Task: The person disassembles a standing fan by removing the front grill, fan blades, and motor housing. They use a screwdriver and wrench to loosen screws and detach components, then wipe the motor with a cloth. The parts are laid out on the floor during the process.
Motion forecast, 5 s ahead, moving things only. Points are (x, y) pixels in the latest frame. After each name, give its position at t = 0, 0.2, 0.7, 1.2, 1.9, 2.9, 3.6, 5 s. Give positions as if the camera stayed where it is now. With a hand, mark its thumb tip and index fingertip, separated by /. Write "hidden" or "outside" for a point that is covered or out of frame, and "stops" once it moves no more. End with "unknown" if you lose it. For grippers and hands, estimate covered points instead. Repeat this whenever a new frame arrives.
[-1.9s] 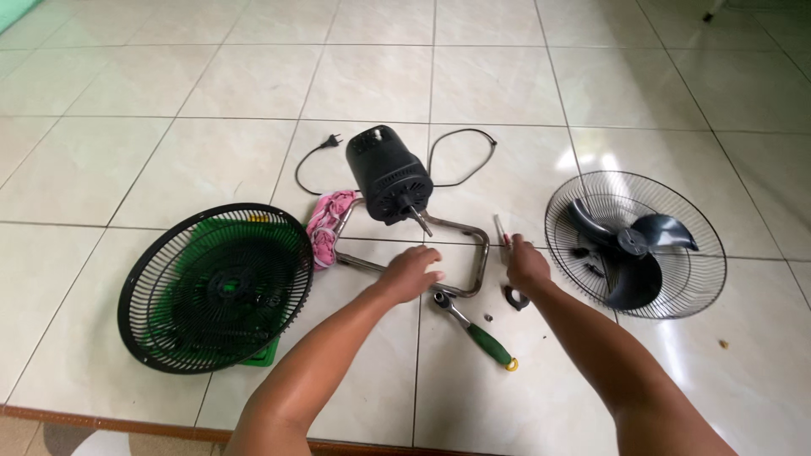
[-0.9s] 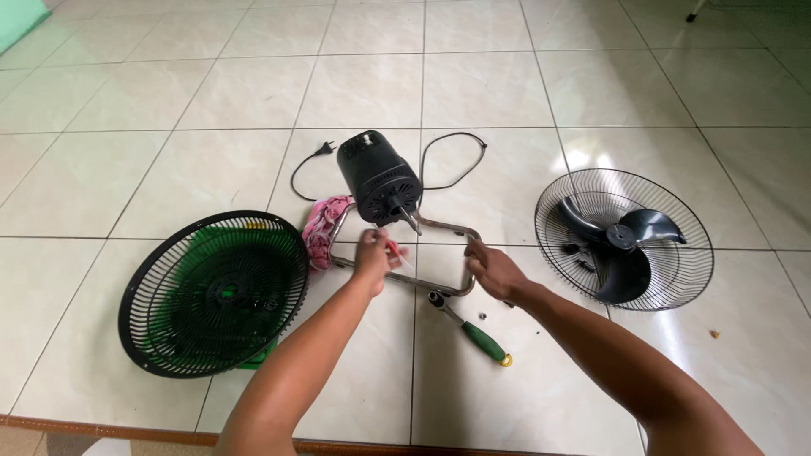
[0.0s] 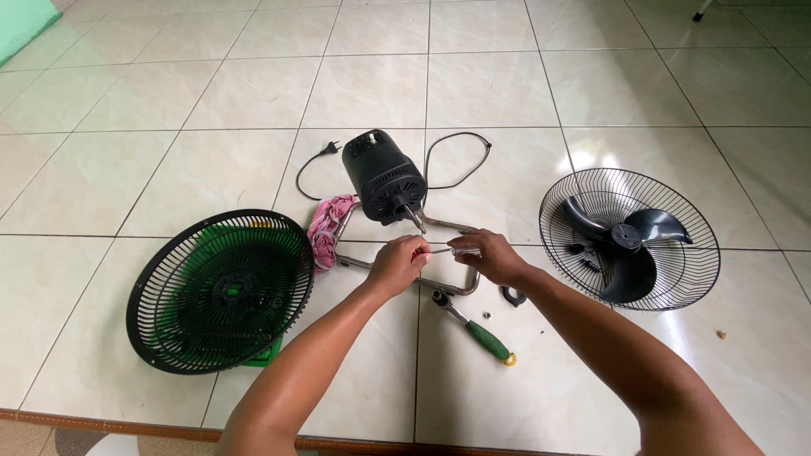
small screwdriver with clear and red handle: (444, 252) (445, 255) (443, 254) (449, 241) (440, 224) (435, 225) stops
left hand: (430, 257)/(426, 254) (432, 259)/(429, 256) (432, 258)/(427, 253) (434, 256)/(428, 245) (374, 194)/(360, 186) (359, 171)/(348, 161) (349, 174)/(355, 168) (349, 177)/(360, 171)
right hand: (456, 259)/(449, 244) (454, 262)/(445, 247) (448, 263)/(448, 253) (450, 249)/(452, 240) (441, 228)/(432, 221) (437, 229)/(426, 215) (429, 231)/(417, 222) (442, 227)/(428, 215)

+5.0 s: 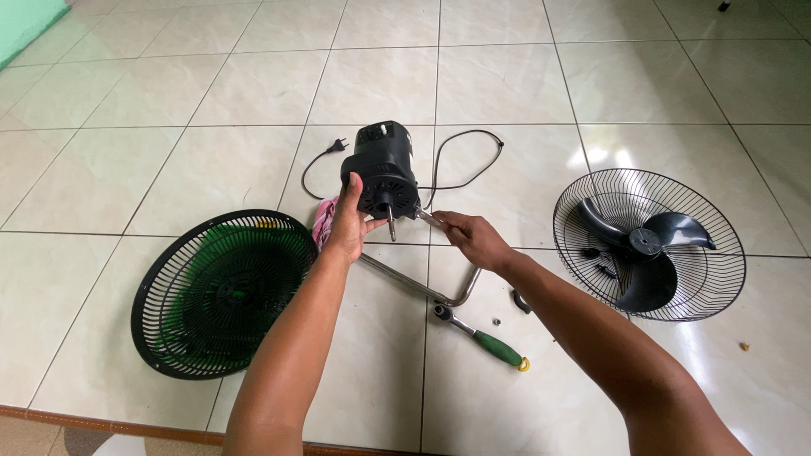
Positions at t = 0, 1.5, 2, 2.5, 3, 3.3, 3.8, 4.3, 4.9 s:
black fan motor on metal stand: (383, 171) (385, 174) (387, 174) (388, 171) (390, 172) (394, 175) (392, 171) (408, 171) (411, 173)
small screwdriver with clear and red handle: (440, 225) (424, 260) (421, 260) (416, 242) (404, 253) (428, 258) (463, 296) (512, 247) (434, 264)
left hand: (352, 178)/(365, 170) (362, 177)/(364, 172) (371, 178)/(354, 173) (370, 184)/(374, 207) (323, 167)/(339, 162) (390, 262)/(390, 246) (393, 268)/(387, 261) (439, 270)/(427, 261) (389, 185)/(348, 181)
right hand: (450, 229)/(435, 216) (418, 234)/(423, 207) (420, 234)/(428, 210) (410, 243)/(403, 229) (396, 248)/(394, 228) (423, 257)/(428, 262) (459, 316)/(462, 304) (506, 240)/(519, 237) (426, 256)/(429, 231)

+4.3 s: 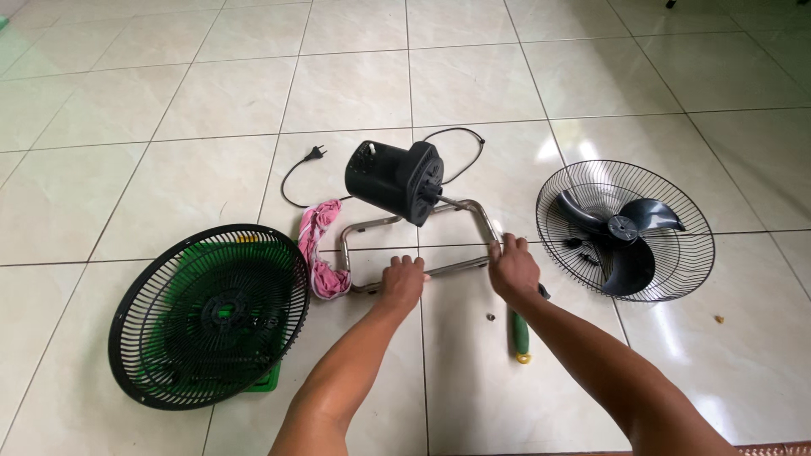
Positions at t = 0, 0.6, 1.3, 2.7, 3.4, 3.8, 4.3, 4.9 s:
small screwdriver with clear and red handle: (499, 250) (428, 272) (424, 272) (431, 268) stops
left hand: (428, 277)/(416, 269) (379, 198)/(334, 195) (393, 194)/(361, 186) (401, 187)/(371, 188) (400, 183)/(368, 192) stops
right hand: (494, 244)/(505, 240) (420, 265)/(420, 240) (422, 257)/(425, 231) (429, 256)/(434, 232) (432, 255)/(437, 231) (430, 254)/(435, 231) (429, 255)/(434, 232) (430, 247)/(435, 233)

